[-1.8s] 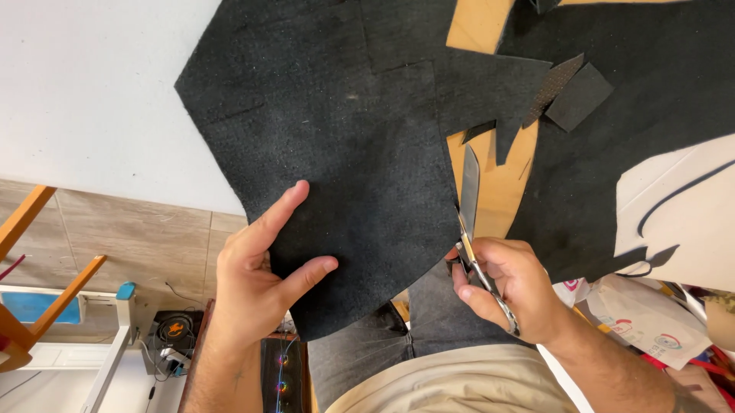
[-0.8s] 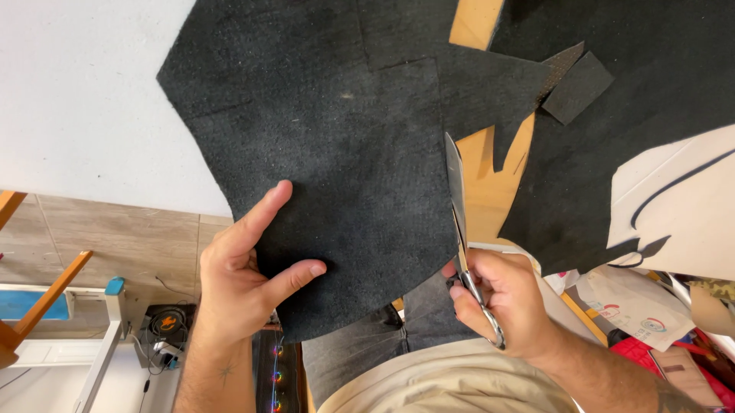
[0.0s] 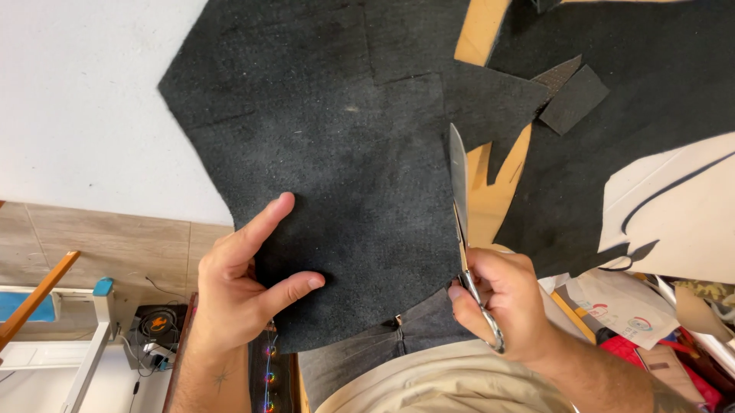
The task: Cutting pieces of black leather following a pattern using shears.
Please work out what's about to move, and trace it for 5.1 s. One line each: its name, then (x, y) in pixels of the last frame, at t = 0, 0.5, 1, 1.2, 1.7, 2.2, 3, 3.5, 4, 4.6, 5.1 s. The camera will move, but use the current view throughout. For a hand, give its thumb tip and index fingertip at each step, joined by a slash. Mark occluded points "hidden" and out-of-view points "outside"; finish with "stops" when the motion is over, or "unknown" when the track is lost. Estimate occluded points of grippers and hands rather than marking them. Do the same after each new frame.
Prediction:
metal shears: (464, 243) (461, 235) (453, 240) (453, 240) (453, 251) (453, 234) (460, 231) (460, 230) (465, 221) (466, 214) (462, 230)
large black leather piece with pattern lines: (327, 161) (335, 172) (341, 170) (340, 174) (342, 180) (341, 183) (353, 190) (356, 194) stops
left hand: (318, 288)/(286, 204) (318, 297)/(291, 213) (313, 301)/(288, 219) (315, 305)/(292, 222) (315, 306)/(291, 225) (311, 314)/(292, 231) (314, 320)/(297, 236) (313, 323)/(299, 241) (315, 324)/(303, 244) (312, 329)/(303, 250) (297, 317)/(293, 236)
right hand: (456, 294)/(452, 286) (447, 290)/(442, 265) (443, 297)/(432, 259) (442, 292)/(432, 262) (427, 306)/(425, 283) (447, 289)/(432, 258) (448, 284)/(442, 266) (446, 288)/(438, 264) (448, 276)/(449, 261) (451, 272)/(444, 245) (454, 281)/(447, 271)

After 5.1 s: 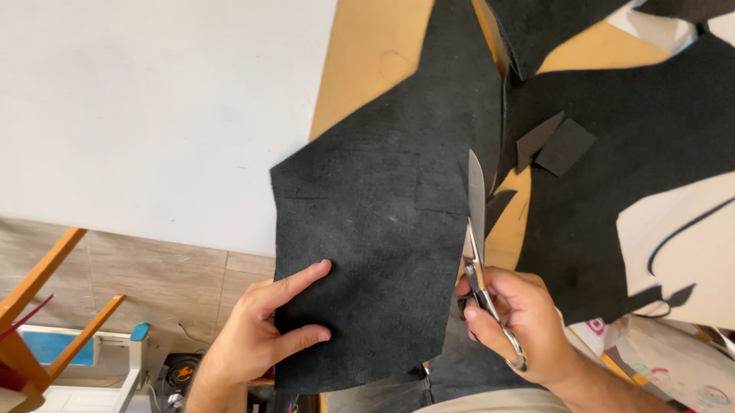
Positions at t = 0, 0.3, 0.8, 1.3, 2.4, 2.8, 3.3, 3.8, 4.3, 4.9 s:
metal shears: (475, 264) (447, 272) (470, 246) (491, 208) (498, 200) (490, 194) (486, 188) (476, 185) (476, 188) (466, 188)
large black leather piece with pattern lines: (379, 233) (339, 182) (357, 139) (357, 130) (339, 123) (336, 122) (330, 122) (320, 128) stops
left hand: (325, 341)/(325, 265) (227, 264)/(209, 168) (411, 215)/(376, 177) (409, 203)/(407, 190) (401, 201)/(400, 190) (403, 205)/(400, 192) (400, 204)/(397, 194) (395, 210)/(392, 195) stops
right hand: (470, 311)/(464, 302) (445, 321)/(434, 298) (476, 298)/(461, 271) (516, 254)/(507, 230) (530, 246)/(510, 220) (516, 248)/(489, 208) (511, 244)/(486, 200) (507, 228)/(481, 192) (502, 233)/(480, 202) (488, 233)/(466, 196)

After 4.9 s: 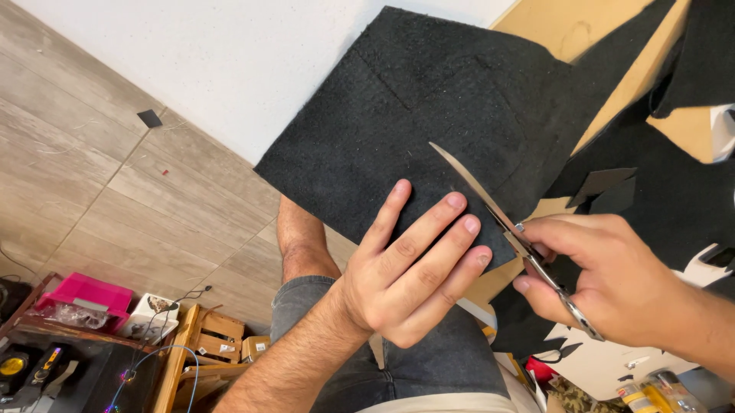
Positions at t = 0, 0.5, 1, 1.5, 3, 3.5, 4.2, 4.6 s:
metal shears: (516, 239) (465, 212) (467, 225) (490, 223) (485, 232) (485, 226) (469, 223) (463, 258)
large black leather piece with pattern lines: (416, 128) (405, 157) (435, 179) (498, 203) (534, 181) (532, 168) (497, 188) (414, 65)
left hand: (473, 260)/(483, 247) (465, 287)/(465, 259) (459, 293)/(466, 272) (494, 277)/(485, 199) (488, 207)/(595, 46) (489, 207)/(590, 34) (451, 208)/(599, 31) (457, 179)/(493, 114)
right hand: (527, 289)/(515, 247) (442, 291)/(438, 260) (424, 288)/(405, 272) (442, 297)/(433, 303) (463, 309)/(460, 271) (460, 293)/(460, 268) (448, 297)/(434, 255) (455, 310)/(436, 277)

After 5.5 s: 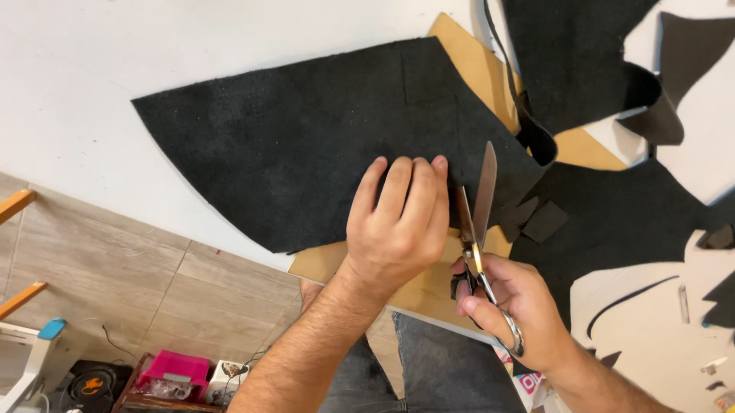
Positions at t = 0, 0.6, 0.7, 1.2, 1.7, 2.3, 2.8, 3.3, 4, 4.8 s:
metal shears: (475, 252) (482, 240) (481, 240) (485, 249) (487, 228) (492, 225) (494, 227) (498, 212) (501, 195) (514, 188)
large black leather piece with pattern lines: (339, 138) (337, 146) (337, 146) (331, 147) (325, 146) (325, 141) (322, 143) (321, 148) (322, 148) (330, 145)
left hand: (434, 168)/(435, 159) (456, 199)/(463, 190) (456, 200)/(463, 191) (449, 190)/(455, 167) (453, 193)/(460, 170) (457, 201)/(465, 174) (454, 201)/(463, 176) (458, 206)/(464, 179) (456, 207)/(463, 182) (456, 208)/(468, 188)
right hand: (467, 301)/(455, 277) (471, 291)/(466, 265) (471, 288)/(465, 266) (477, 294)/(467, 283) (474, 276)/(467, 264) (476, 275)/(470, 260) (480, 274)/(471, 261) (483, 262)/(475, 246) (489, 255)/(482, 238) (499, 250)/(492, 218)

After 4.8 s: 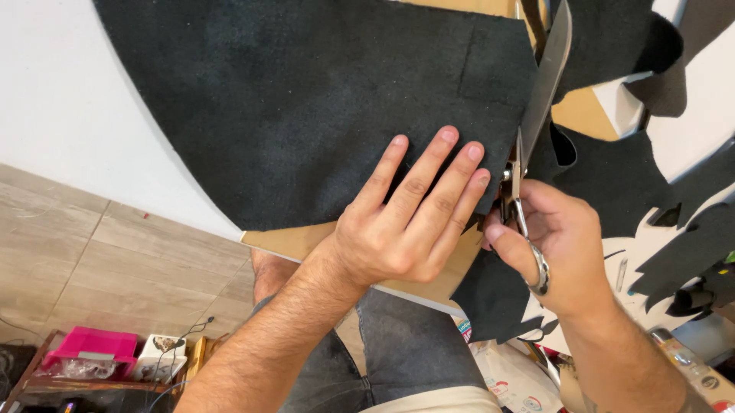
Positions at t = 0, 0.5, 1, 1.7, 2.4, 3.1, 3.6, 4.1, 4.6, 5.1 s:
metal shears: (517, 170) (519, 176) (410, 288) (410, 299) (407, 276) (410, 275) (417, 282) (420, 264) (421, 263) (422, 250)
large black leather piece with pattern lines: (322, 103) (326, 106) (294, 119) (310, 107) (319, 159) (329, 159) (342, 142) (339, 148) (343, 152) (339, 156)
left hand: (464, 189)/(482, 166) (463, 197)/(481, 173) (313, 225)/(322, 212) (374, 242)/(349, 227) (375, 240)/(358, 232) (381, 236)/(367, 231) (371, 232)/(357, 229) stops
right hand: (496, 234)/(490, 200) (499, 234)/(490, 222) (403, 337)/(393, 317) (402, 352)/(391, 322) (401, 329)/(390, 300) (406, 323)/(398, 308) (410, 328)/(401, 310) (410, 312)/(403, 289) (411, 319)/(398, 288) (412, 303)/(406, 285)

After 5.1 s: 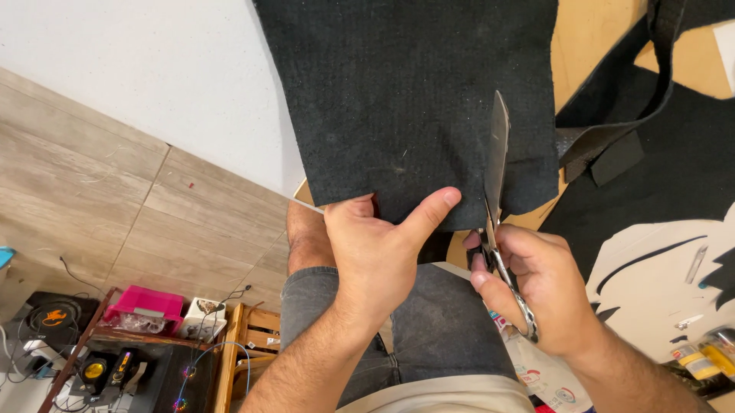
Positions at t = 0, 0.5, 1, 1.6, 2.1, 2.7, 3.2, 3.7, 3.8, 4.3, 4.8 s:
metal shears: (491, 224) (492, 227) (496, 216) (493, 216) (565, 319) (585, 173) (587, 169) (553, 171) (552, 170) (564, 183) (554, 177)
large black leather piece with pattern lines: (416, 109) (416, 111) (420, 110) (413, 106) (334, 93) (292, 45) outside (319, 16) (320, 18) (313, 30) (321, 32)
left hand: (442, 201)/(427, 196) (445, 200)/(428, 197) (446, 201)/(430, 195) (447, 206)/(432, 199) (352, 215)/(345, 211) (416, 241)/(305, 234) (401, 160)/(412, 174) (399, 152)/(410, 178) (399, 152)/(409, 178) (400, 151)/(406, 179) (405, 153)/(408, 179)
right hand: (477, 280)/(470, 261) (480, 280)/(472, 261) (482, 270)/(478, 258) (477, 271)/(472, 256) (596, 378)/(561, 337) (671, 212)/(606, 191) (668, 208)/(617, 193) (612, 207)/(568, 190) (612, 208)/(571, 192) (628, 217)/(586, 202) (614, 232)/(566, 187)

